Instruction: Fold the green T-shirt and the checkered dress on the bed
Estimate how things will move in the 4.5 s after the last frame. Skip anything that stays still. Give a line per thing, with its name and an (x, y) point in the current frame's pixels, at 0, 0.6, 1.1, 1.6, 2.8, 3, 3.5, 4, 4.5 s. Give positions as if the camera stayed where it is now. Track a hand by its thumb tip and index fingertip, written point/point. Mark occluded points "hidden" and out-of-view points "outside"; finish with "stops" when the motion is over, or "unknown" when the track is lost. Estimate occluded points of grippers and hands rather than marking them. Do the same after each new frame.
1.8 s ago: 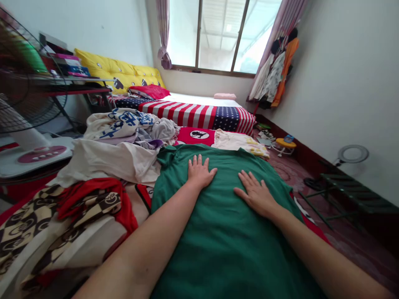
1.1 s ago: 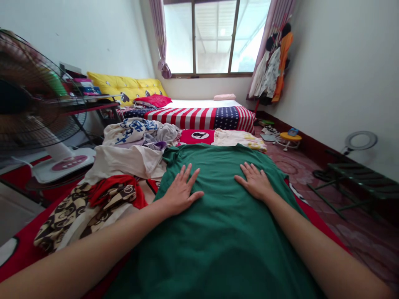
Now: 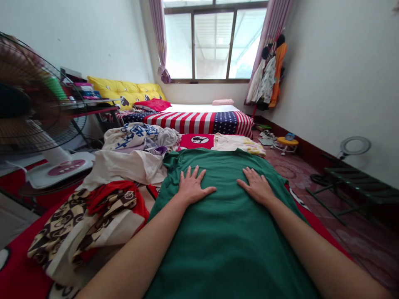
green T-shirt: (223, 220) (222, 210) (224, 214) (214, 213) (220, 215) (220, 216) (214, 224) (215, 225) (216, 227)
right hand: (239, 179)/(244, 169) (207, 165)/(208, 158) (237, 169)/(240, 160) (208, 176)/(206, 171) (215, 170)/(225, 158) (205, 180)/(202, 167) (206, 178)/(206, 166) (211, 171)/(215, 159) (210, 171)/(214, 159)

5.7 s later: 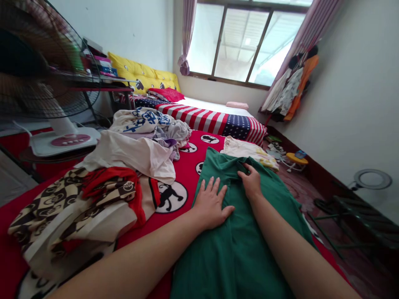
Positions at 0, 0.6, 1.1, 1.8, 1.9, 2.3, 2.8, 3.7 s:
green T-shirt: (242, 224) (241, 211) (241, 209) (241, 220) (242, 225) (246, 241) (249, 241) (249, 233)
left hand: (236, 207)/(227, 187) (238, 209)/(233, 190) (238, 207)/(232, 188) (227, 202)/(230, 191) (225, 202)/(229, 191) (224, 205)/(225, 191) (224, 202)/(225, 188) (233, 214)/(228, 192)
right hand: (239, 171)/(242, 163) (224, 168)/(221, 162) (209, 157)/(211, 152) (234, 255)/(217, 248) (236, 270)/(218, 261) (225, 295)/(207, 297) (195, 263)/(190, 264) (292, 194)/(296, 198)

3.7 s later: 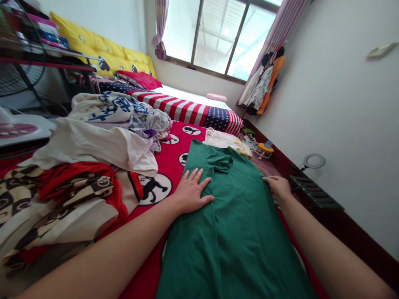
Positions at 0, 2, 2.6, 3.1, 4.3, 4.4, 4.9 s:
green T-shirt: (228, 212) (209, 214) (211, 197) (211, 196) (213, 193) (215, 195) (214, 196)
left hand: (215, 197)/(210, 179) (200, 160)/(204, 157) (206, 168)/(212, 168) (209, 170)/(214, 169) (209, 172)/(211, 162) (209, 172)/(212, 163) (210, 172)/(214, 165)

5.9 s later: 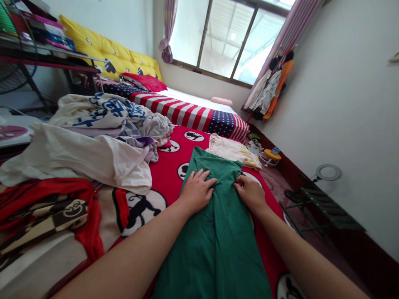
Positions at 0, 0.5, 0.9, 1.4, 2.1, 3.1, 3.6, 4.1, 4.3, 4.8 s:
green T-shirt: (215, 221) (214, 222) (216, 218) (216, 216) (218, 221) (213, 264) (218, 281) (236, 281) (227, 207) (224, 211)
left hand: (212, 189)/(217, 180) (213, 189)/(219, 181) (212, 189)/(219, 183) (213, 189)/(219, 184) (212, 190)/(220, 183) (194, 205)/(204, 194) outside outside (207, 177)/(203, 180) (206, 216)/(203, 205)
right hand: (235, 183)/(235, 182) (246, 189)/(245, 192) (243, 165)/(240, 163) (239, 163)/(238, 164) (242, 179)/(240, 176) (264, 257)/(251, 237) outside outside (250, 191)/(241, 189) (243, 205)/(242, 194)

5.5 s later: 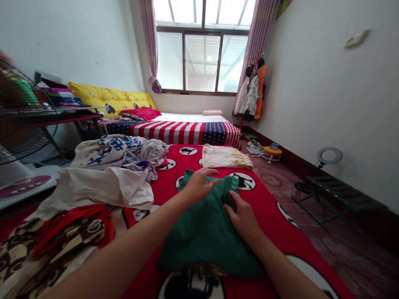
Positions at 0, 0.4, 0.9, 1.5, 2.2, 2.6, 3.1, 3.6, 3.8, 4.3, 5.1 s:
green T-shirt: (211, 226) (207, 231) (209, 229) (209, 224) (210, 218) (211, 216) (210, 212) (218, 217) (218, 218) (219, 219) (217, 216)
left hand: (217, 180)/(219, 174) (220, 182)/(211, 181) (212, 173)/(211, 169) (187, 190)/(179, 190) (193, 179)/(191, 169) (192, 180)/(186, 171) (179, 237)/(188, 219) (216, 203)/(213, 189) (216, 204)/(215, 191) (217, 203)/(216, 191) (216, 203)/(209, 184)
right hand: (225, 203)/(224, 191) (224, 207)/(218, 194) (229, 199)/(226, 207) (232, 199)/(236, 183) (229, 195)/(231, 183) (235, 195)/(235, 186) (238, 217)/(235, 211) (235, 210)/(235, 210) (236, 198)/(236, 188) (224, 174)/(220, 175) (189, 172)/(190, 170)

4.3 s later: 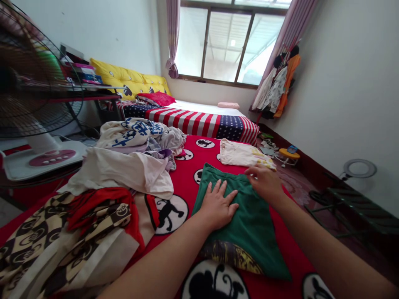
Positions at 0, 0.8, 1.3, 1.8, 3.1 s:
green T-shirt: (240, 221) (238, 218) (239, 217) (234, 208) (240, 188)
left hand: (240, 205)/(238, 191) (240, 205)/(232, 183) (238, 207)/(227, 182) (237, 208)/(229, 181) (210, 192)/(209, 176)
right hand: (249, 175)/(244, 175) (208, 166)/(210, 164) (221, 186)/(220, 171) (272, 241)/(268, 229) (241, 207)/(230, 200)

